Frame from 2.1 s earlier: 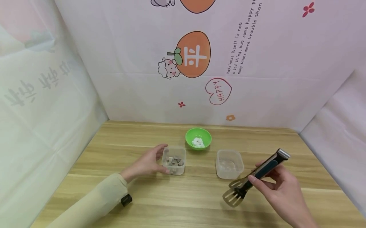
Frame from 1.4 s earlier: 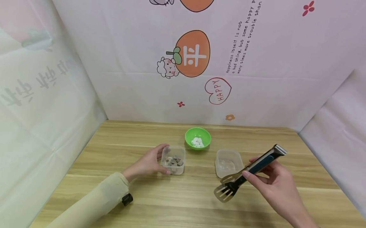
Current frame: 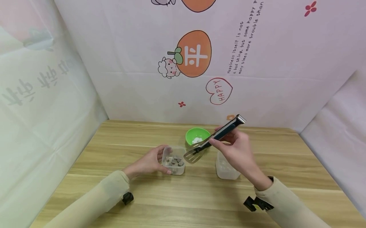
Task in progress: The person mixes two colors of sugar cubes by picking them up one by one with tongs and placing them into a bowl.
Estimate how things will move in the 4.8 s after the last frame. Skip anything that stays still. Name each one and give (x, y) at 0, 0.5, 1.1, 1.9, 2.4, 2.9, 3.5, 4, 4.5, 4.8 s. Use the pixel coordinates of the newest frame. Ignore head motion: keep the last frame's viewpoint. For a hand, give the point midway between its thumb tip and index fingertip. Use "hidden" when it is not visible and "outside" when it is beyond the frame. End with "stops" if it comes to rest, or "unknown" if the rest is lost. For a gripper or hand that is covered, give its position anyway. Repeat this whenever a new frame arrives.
metal tongs with dark handle: (214, 138) (198, 135) (189, 139) (187, 142) (189, 141) (194, 136) (210, 123) (218, 121) (218, 120) (211, 121)
brown sugar cube: hidden hidden hidden hidden hidden (176, 155) (189, 139) (201, 140) (199, 143) (199, 143)
right hand: (216, 136) (199, 134) (190, 138) (188, 143) (190, 141) (196, 134) (213, 120) (220, 119) (221, 117) (212, 119)

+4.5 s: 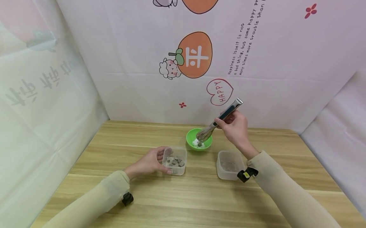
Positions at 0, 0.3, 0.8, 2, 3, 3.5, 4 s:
metal tongs with dark handle: (219, 121) (211, 121) (192, 133) (183, 141) (186, 140) (194, 133) (210, 123)
brown sugar cube: hidden hidden hidden hidden (173, 159) (175, 151) (187, 140)
right hand: (222, 118) (213, 120) (193, 131) (183, 142) (186, 138) (196, 130) (213, 120)

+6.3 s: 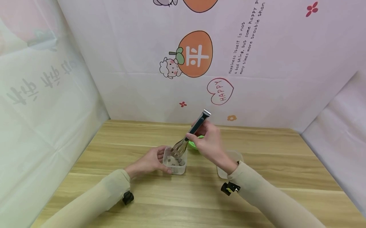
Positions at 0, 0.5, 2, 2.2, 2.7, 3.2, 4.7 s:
metal tongs with dark handle: (191, 134) (184, 139) (182, 140) (181, 140) (184, 137) (196, 127) (218, 120)
brown sugar cube: hidden hidden hidden hidden (174, 156) (177, 146) (199, 140)
right hand: (193, 132) (186, 137) (183, 139) (182, 139) (185, 136) (199, 124) (221, 117)

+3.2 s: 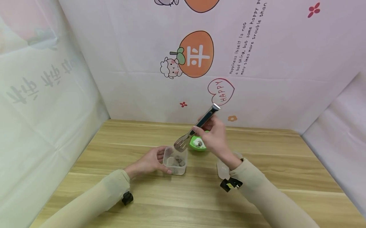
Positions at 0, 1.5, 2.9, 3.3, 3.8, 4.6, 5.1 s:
metal tongs with dark handle: (197, 128) (219, 121) (187, 140) (184, 143) (185, 141) (188, 138) (204, 125)
brown sugar cube: (177, 146) (200, 141) hidden hidden hidden hidden hidden
brown sugar cube: hidden hidden hidden hidden hidden (174, 157) (183, 142)
right hand: (199, 125) (222, 117) (189, 138) (186, 141) (186, 140) (190, 135) (208, 121)

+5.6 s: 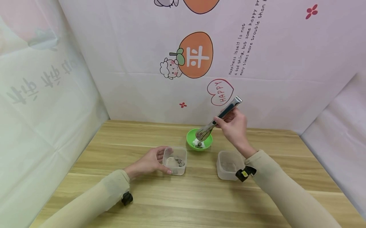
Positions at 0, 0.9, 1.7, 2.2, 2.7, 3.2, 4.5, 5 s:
metal tongs with dark handle: (218, 119) (217, 120) (190, 137) (183, 142) (182, 141) (181, 140) (191, 134) (202, 127)
brown sugar cube: (199, 137) (203, 145) hidden hidden hidden hidden hidden hidden
brown sugar cube: hidden hidden hidden hidden hidden hidden (176, 153) (182, 145)
right hand: (221, 116) (219, 116) (192, 134) (184, 141) (184, 139) (183, 139) (194, 131) (205, 123)

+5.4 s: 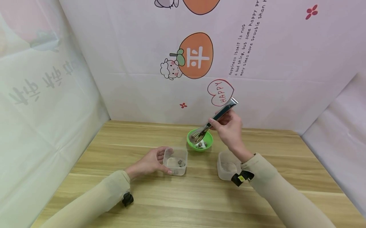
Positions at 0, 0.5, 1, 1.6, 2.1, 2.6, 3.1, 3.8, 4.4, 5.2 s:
metal tongs with dark handle: (213, 121) (217, 120) (214, 119) (215, 119) (209, 123) (198, 131) (187, 137) (183, 140) stops
right hand: (216, 117) (220, 116) (217, 116) (219, 114) (213, 118) (201, 126) (189, 134) (185, 138) stops

